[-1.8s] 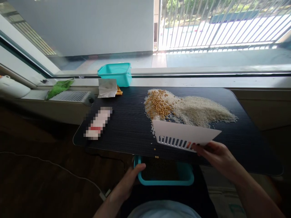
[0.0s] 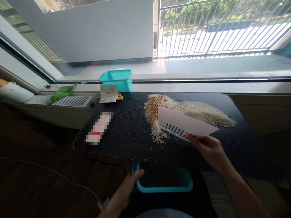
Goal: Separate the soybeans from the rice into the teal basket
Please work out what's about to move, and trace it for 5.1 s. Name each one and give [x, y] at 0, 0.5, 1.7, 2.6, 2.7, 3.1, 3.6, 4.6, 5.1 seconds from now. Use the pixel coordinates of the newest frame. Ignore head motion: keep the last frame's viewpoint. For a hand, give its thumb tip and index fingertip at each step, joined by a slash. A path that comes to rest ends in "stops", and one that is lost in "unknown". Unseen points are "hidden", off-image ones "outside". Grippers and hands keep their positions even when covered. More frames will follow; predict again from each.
white slotted card: [184, 124] [186, 128] [176, 133] [181, 147] [178, 147] [165, 152] [169, 152] [206, 130] [203, 122]
right hand: [186, 135]/[186, 136] [188, 138]/[189, 137] [183, 143]/[182, 144] [189, 158]/[186, 155] [187, 161]/[184, 157] [172, 160]/[170, 159] [175, 164]/[169, 159] [203, 143]/[200, 150] [200, 136]/[198, 141]

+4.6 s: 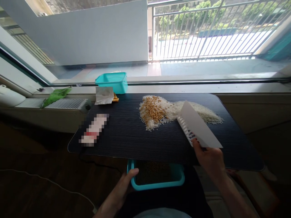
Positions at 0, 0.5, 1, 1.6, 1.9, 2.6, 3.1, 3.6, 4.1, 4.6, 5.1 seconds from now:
white slotted card: [196, 127] [193, 119] [181, 121] [169, 126] [171, 127] [193, 137] [191, 135] [181, 162] [181, 122] [179, 129] [182, 134]
teal plastic basket: [156, 174] [161, 176] [162, 175] [163, 175] [163, 176] [165, 177] [165, 176] [164, 177] [164, 176] stops
left hand: [137, 166]/[139, 166] [140, 171]/[140, 165] [140, 167]/[143, 165] [140, 166]/[146, 166] [141, 167]/[146, 167] [143, 168]/[146, 166] [143, 168]/[146, 165] [142, 167]/[147, 165] [142, 168]/[144, 163] stops
right hand: [194, 139]/[191, 146] [190, 133]/[189, 137] [182, 134]/[180, 138] [174, 134]/[171, 134] [176, 136]/[173, 135] [196, 146]/[192, 142] [195, 144]/[191, 143] [190, 163]/[189, 162] [185, 133]/[186, 139] [183, 139]/[186, 146] [187, 145]/[184, 144]

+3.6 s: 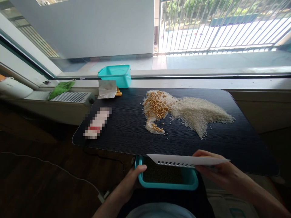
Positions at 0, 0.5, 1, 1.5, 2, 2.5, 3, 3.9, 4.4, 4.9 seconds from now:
white slotted card: [186, 160] [187, 119] [185, 126] [188, 132] [188, 135] [186, 130] [184, 129] [183, 134] [180, 135] [177, 143]
teal plastic basket: [166, 174] [166, 173] [166, 172] [165, 171] [165, 171] [165, 171] [164, 171] [163, 170] stops
right hand: [195, 162]/[193, 162] [191, 131]/[192, 138] [189, 137]/[191, 144] [193, 144]/[189, 143] [195, 148]/[192, 149] [189, 142]/[189, 146] [187, 141]/[187, 145] [189, 148]/[186, 148] [187, 148]/[184, 147] [183, 157]/[178, 154]

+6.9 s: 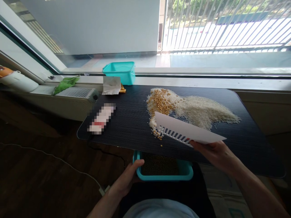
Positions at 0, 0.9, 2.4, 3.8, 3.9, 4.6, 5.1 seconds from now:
white slotted card: [186, 130] [180, 147] [182, 139] [186, 132] [185, 135] [183, 135] [192, 142]
teal plastic basket: [163, 167] [163, 166] [155, 163] stops
left hand: [143, 159]/[145, 156] [143, 159]/[147, 157] [136, 158]/[139, 157] stops
right hand: [190, 142]/[185, 140] [187, 157]/[181, 155] [185, 152]/[181, 150] [188, 148]/[186, 148] [188, 150]/[185, 149] [185, 150]/[183, 147] [194, 158]/[190, 152]

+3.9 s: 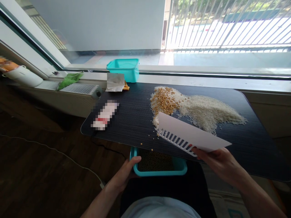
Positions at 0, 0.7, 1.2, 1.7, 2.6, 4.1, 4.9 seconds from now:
white slotted card: [189, 134] [188, 134] [196, 142] [189, 124] [177, 128] [184, 134] [187, 123]
right hand: [192, 149]/[189, 148] [190, 149]/[187, 147] [198, 158]/[193, 151] [191, 138]/[190, 141] [182, 140]/[179, 141] [182, 147]/[178, 148] [188, 137]/[187, 141]

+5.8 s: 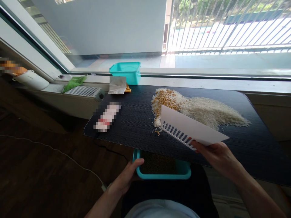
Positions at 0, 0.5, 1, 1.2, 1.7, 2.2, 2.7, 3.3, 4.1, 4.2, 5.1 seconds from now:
white slotted card: [189, 128] [179, 134] [156, 134] [152, 147] [157, 137] [194, 126] [217, 119] [208, 116] [190, 121] [186, 121] [178, 133]
teal plastic basket: [162, 165] [157, 163] [154, 162] [152, 162] [154, 162] [158, 164] [165, 168] [169, 169] [170, 168] [169, 169] [157, 163]
left hand: [143, 158]/[146, 158] [138, 158]/[142, 157] [135, 158]/[139, 158] [133, 157]/[137, 156] [136, 157]/[139, 157] [141, 157]/[144, 158] [147, 157]/[149, 158] [148, 158]/[151, 158] [149, 158]/[151, 154] [150, 158]/[151, 154] [138, 156]/[142, 157]
right hand: [191, 142]/[192, 149] [184, 145]/[179, 145] [165, 142]/[163, 145] [164, 148]/[160, 153] [165, 147]/[161, 150] [191, 139]/[190, 150] [212, 132]/[209, 138] [208, 128]/[205, 133] [194, 132]/[192, 133] [194, 131]/[190, 132] [184, 143]/[180, 140]

